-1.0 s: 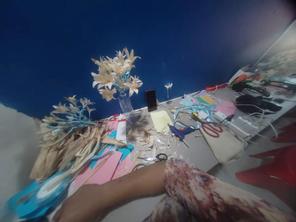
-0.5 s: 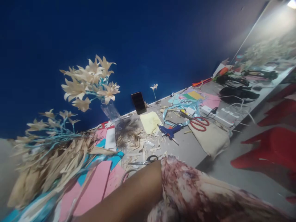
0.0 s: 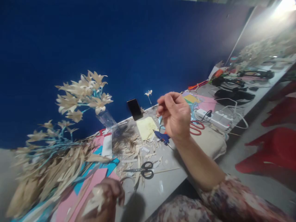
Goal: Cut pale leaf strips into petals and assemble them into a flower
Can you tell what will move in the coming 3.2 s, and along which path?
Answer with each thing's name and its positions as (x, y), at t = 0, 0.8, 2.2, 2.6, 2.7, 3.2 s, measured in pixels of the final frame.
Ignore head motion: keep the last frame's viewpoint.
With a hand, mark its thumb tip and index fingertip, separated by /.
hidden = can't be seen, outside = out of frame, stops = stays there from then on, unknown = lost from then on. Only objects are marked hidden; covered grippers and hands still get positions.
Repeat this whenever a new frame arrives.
red-handled scissors: (194, 126) (194, 126) (194, 126) (195, 126) (201, 127) (160, 164)
small pale leaf piece: (96, 199) (115, 166) (105, 180) (106, 177) (106, 177) (97, 187)
left hand: (109, 182)/(112, 179) (119, 170)/(119, 173) (115, 178)/(111, 186) (114, 176)/(113, 183) (113, 175)/(112, 183) (105, 183)/(107, 193)
right hand: (168, 94)/(168, 98) (162, 111)/(165, 114) (194, 128)/(196, 129) (198, 129)/(199, 129) (199, 129)/(198, 127) (157, 173)/(152, 170)

